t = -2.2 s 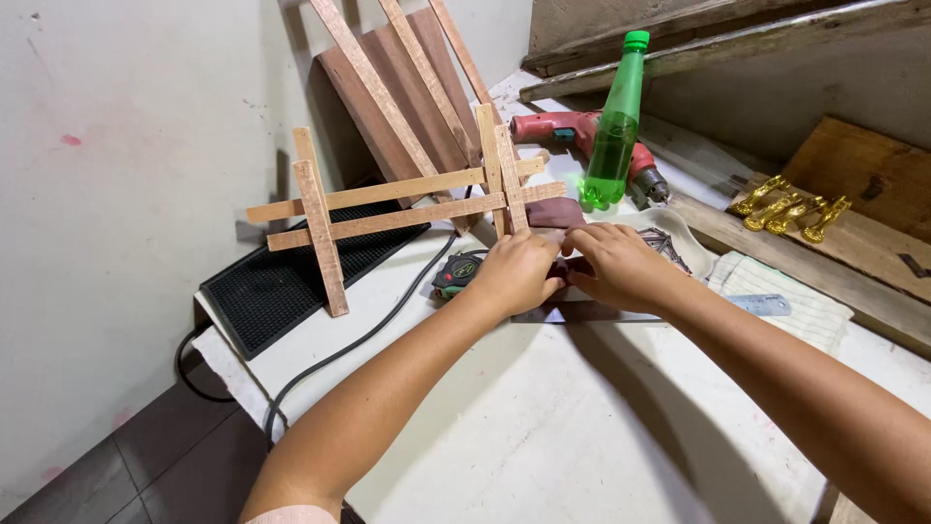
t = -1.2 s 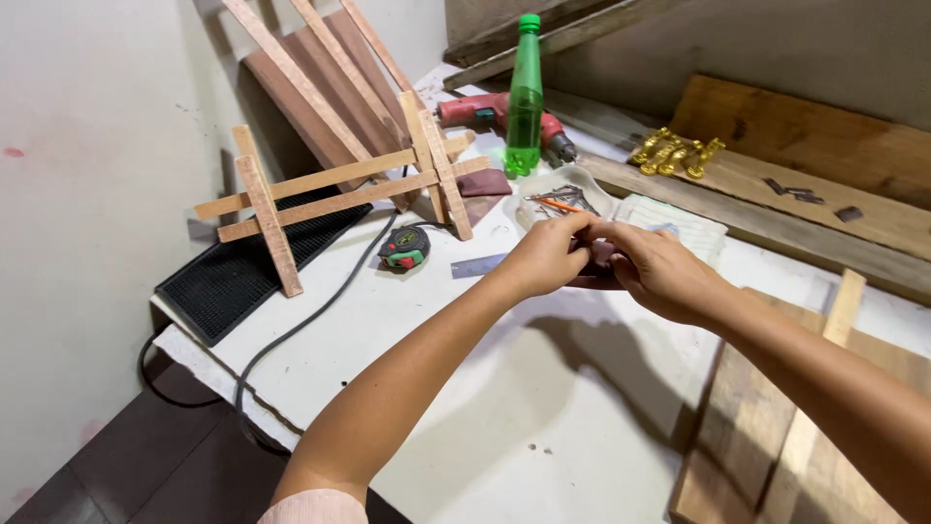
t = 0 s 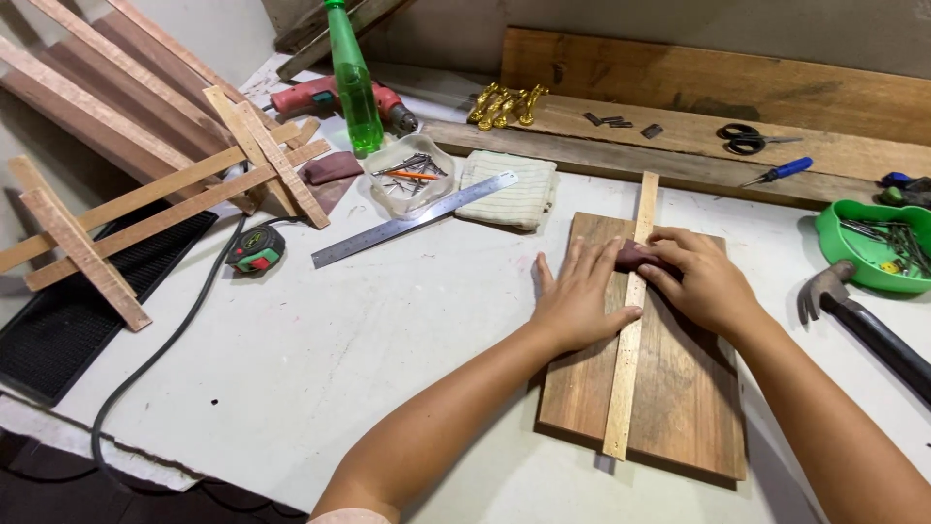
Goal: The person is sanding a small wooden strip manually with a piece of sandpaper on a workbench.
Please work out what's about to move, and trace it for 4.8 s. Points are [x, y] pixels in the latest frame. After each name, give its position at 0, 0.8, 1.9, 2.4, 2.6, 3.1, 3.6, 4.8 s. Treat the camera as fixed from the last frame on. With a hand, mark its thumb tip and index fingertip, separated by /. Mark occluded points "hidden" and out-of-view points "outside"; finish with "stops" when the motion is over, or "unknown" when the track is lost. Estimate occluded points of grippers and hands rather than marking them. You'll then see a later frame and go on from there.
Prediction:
folded maroon sandpaper: [636, 256] [635, 241] [636, 262] [630, 236] [629, 242] [632, 232] [635, 284] [630, 223]
thin wooden strip: [634, 303] [634, 301] [643, 354] [645, 363] [646, 370] [646, 361] [648, 360] [634, 339]
left hand: [639, 314]/[614, 238] [639, 316]/[610, 236] [642, 323]/[608, 241] [648, 338]/[607, 237] [647, 337]/[606, 236] [651, 338]/[610, 234] stops
right hand: [641, 270]/[643, 249] [642, 252]/[643, 234] [645, 282]/[644, 259] [638, 252]/[640, 232] [639, 261]/[639, 240] [641, 247]/[644, 231] [650, 305]/[644, 278] [640, 238]/[640, 222]

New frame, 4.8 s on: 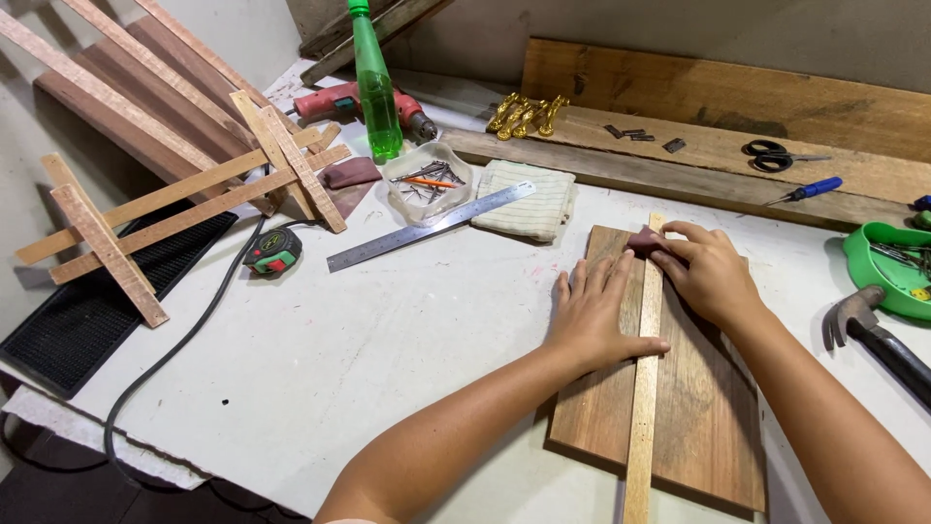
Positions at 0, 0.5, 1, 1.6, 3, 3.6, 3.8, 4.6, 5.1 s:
folded maroon sandpaper: [646, 242] [649, 308] [643, 247] [644, 249] [648, 286] [642, 267] [644, 290] [652, 293] [649, 240]
thin wooden strip: [646, 361] [651, 368] [644, 358] [645, 351] [652, 290] [651, 289] [652, 289] [662, 265] [659, 261]
left hand: [668, 355]/[627, 251] [672, 355]/[629, 248] [669, 340]/[619, 239] [665, 345]/[622, 241] [672, 328]/[627, 233] [670, 324]/[622, 234] [669, 332]/[624, 238] [656, 343]/[629, 235] [653, 340]/[626, 231]
right hand: [655, 258]/[655, 241] [663, 333]/[658, 308] [653, 262]/[654, 245] [654, 267]/[655, 247] [670, 310]/[654, 285] [654, 284]/[650, 265] [666, 306]/[654, 286] [668, 312]/[663, 292] [662, 252]/[664, 238]

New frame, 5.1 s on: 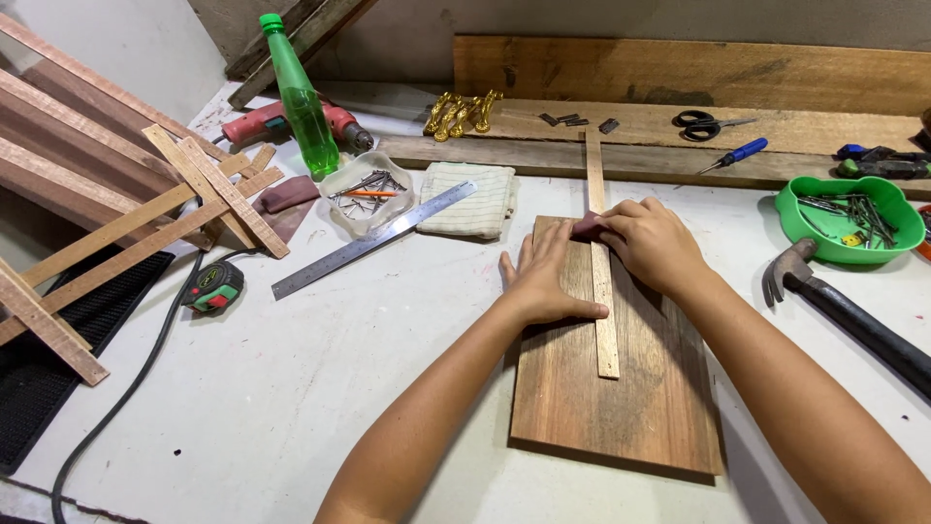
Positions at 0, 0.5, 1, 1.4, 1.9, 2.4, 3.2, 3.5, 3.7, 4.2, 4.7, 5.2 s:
folded maroon sandpaper: [588, 227] [591, 290] [587, 263] [594, 303] [585, 261] [596, 287] [597, 305] [595, 239] [581, 223] [650, 246] [652, 251] [662, 251]
thin wooden strip: [599, 246] [599, 245] [595, 223] [598, 224] [595, 226] [602, 218] [603, 225] [595, 221] [594, 226] [603, 234] [616, 268] [627, 330]
left hand: [604, 325]/[566, 220] [611, 327]/[560, 219] [604, 335]/[561, 225] [609, 340]/[569, 227] [610, 339]/[566, 229] [614, 337]/[586, 229] [613, 340]/[586, 228] [603, 342]/[581, 232] [600, 344]/[580, 232] [631, 291]/[593, 245] [616, 316]/[605, 254] [627, 297]/[627, 245]
right hand: [601, 237]/[601, 223] [606, 308]/[603, 282] [601, 277]/[599, 256] [613, 322]/[607, 298] [598, 275]/[595, 255] [614, 304]/[605, 284] [613, 326]/[607, 301] [599, 256]/[596, 238] [594, 236]/[594, 219] [652, 264]/[647, 251] [654, 269]/[644, 255] [665, 266]/[651, 257]

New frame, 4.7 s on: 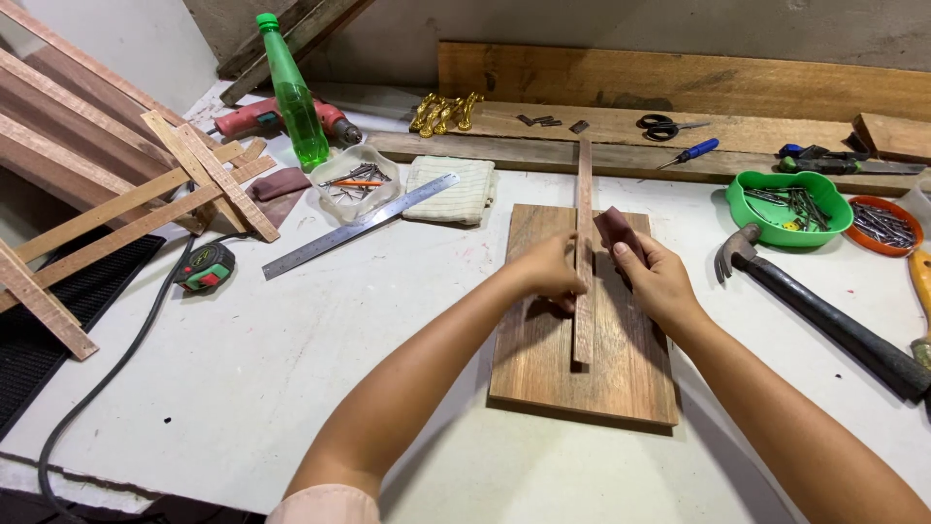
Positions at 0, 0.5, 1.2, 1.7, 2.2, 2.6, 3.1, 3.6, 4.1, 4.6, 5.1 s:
folded maroon sandpaper: [617, 231] [626, 231] [578, 247] [570, 228] [565, 227] [569, 239] [565, 215] [566, 256] [559, 233] [566, 206] [565, 242]
thin wooden strip: [585, 247] [594, 305] [583, 345] [577, 353] [574, 339] [574, 344] [573, 345] [574, 329] [567, 272] [574, 278] [574, 281]
left hand: [583, 290]/[575, 236] [594, 274]/[594, 226] [588, 324]/[591, 288] [581, 377]/[579, 305] [578, 368]/[579, 295] [582, 364]/[576, 295] [588, 380]/[570, 284] [595, 366]/[574, 285] [593, 320]/[557, 253] [598, 326]/[563, 267] [591, 332]/[572, 286]
right hand: [618, 247]/[611, 237] [627, 244]/[616, 238] [596, 262]/[587, 240] [586, 238]/[579, 225] [583, 235]/[573, 221] [594, 252]/[576, 233] [596, 225]/[572, 210] [594, 272]/[571, 249] [587, 249]/[562, 230] [584, 213]/[576, 200] [594, 254]/[572, 235]

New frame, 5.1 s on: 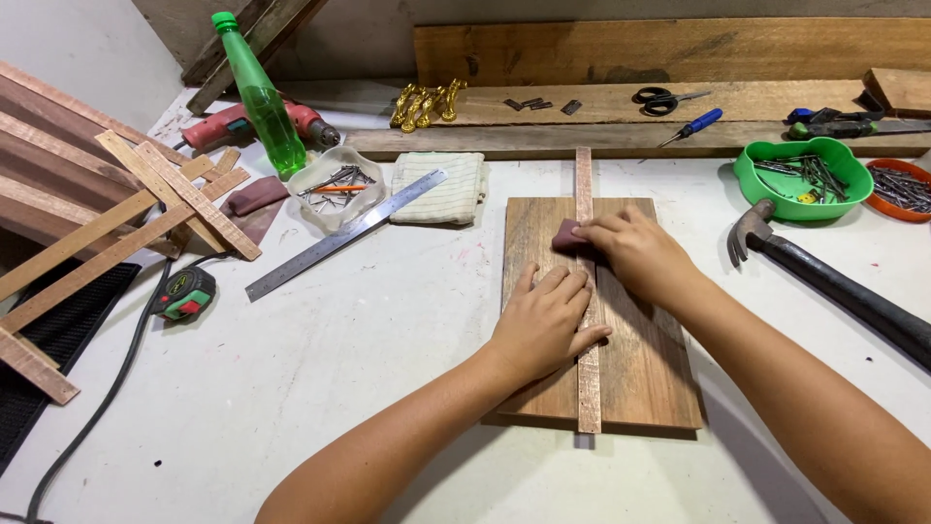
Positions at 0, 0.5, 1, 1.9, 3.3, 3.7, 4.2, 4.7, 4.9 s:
folded maroon sandpaper: [572, 237] [576, 238] [575, 227] [566, 218] [562, 216] [570, 279] [566, 241] [572, 284] [567, 279]
thin wooden strip: [586, 279] [592, 287] [588, 291] [579, 234] [573, 211] [578, 217] [578, 214] [573, 201] [567, 202]
left hand: [609, 334]/[583, 285] [606, 448]/[582, 293] [597, 466]/[576, 318] [604, 367]/[584, 290] [582, 339]/[582, 315] [582, 337]/[577, 338] [585, 333]/[575, 325] [584, 316]/[577, 212] [580, 314]/[577, 210]
right hand: [604, 248]/[578, 228] [593, 261]/[586, 233] [591, 235]/[584, 220] [580, 231]/[573, 214] [574, 229]/[570, 214] [596, 297]/[579, 277] [583, 251]/[575, 237] [587, 293]/[574, 276] [584, 298]/[572, 282]

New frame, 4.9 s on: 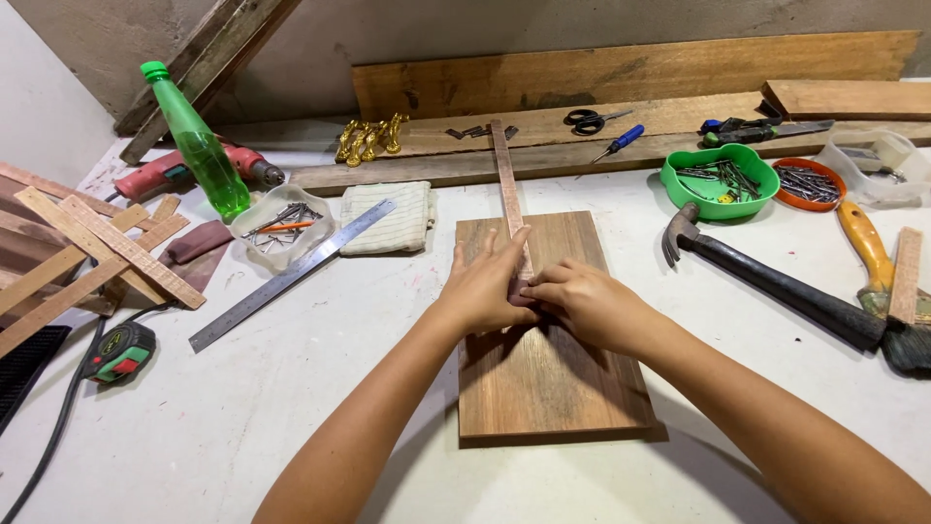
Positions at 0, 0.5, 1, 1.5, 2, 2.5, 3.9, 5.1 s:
folded maroon sandpaper: [521, 293] [519, 281] [518, 270] [576, 246] [503, 231] [544, 224] [527, 259] [583, 249]
thin wooden strip: [514, 217] [516, 212] [519, 211] [517, 256] [519, 266] [512, 266] [487, 267] [484, 262]
left hand: [537, 325]/[525, 224] [543, 323]/[512, 219] [539, 331]/[519, 221] [535, 345]/[530, 287] [542, 332]/[532, 310] [524, 292]/[513, 250] [512, 267]/[511, 252] [510, 266]/[513, 253]
right hand: [539, 310]/[526, 295] [538, 292]/[525, 276] [539, 280]/[525, 266] [595, 261]/[579, 244] [529, 241]/[507, 226] [561, 244]/[546, 218] [556, 271]/[532, 252] [612, 261]/[592, 245]

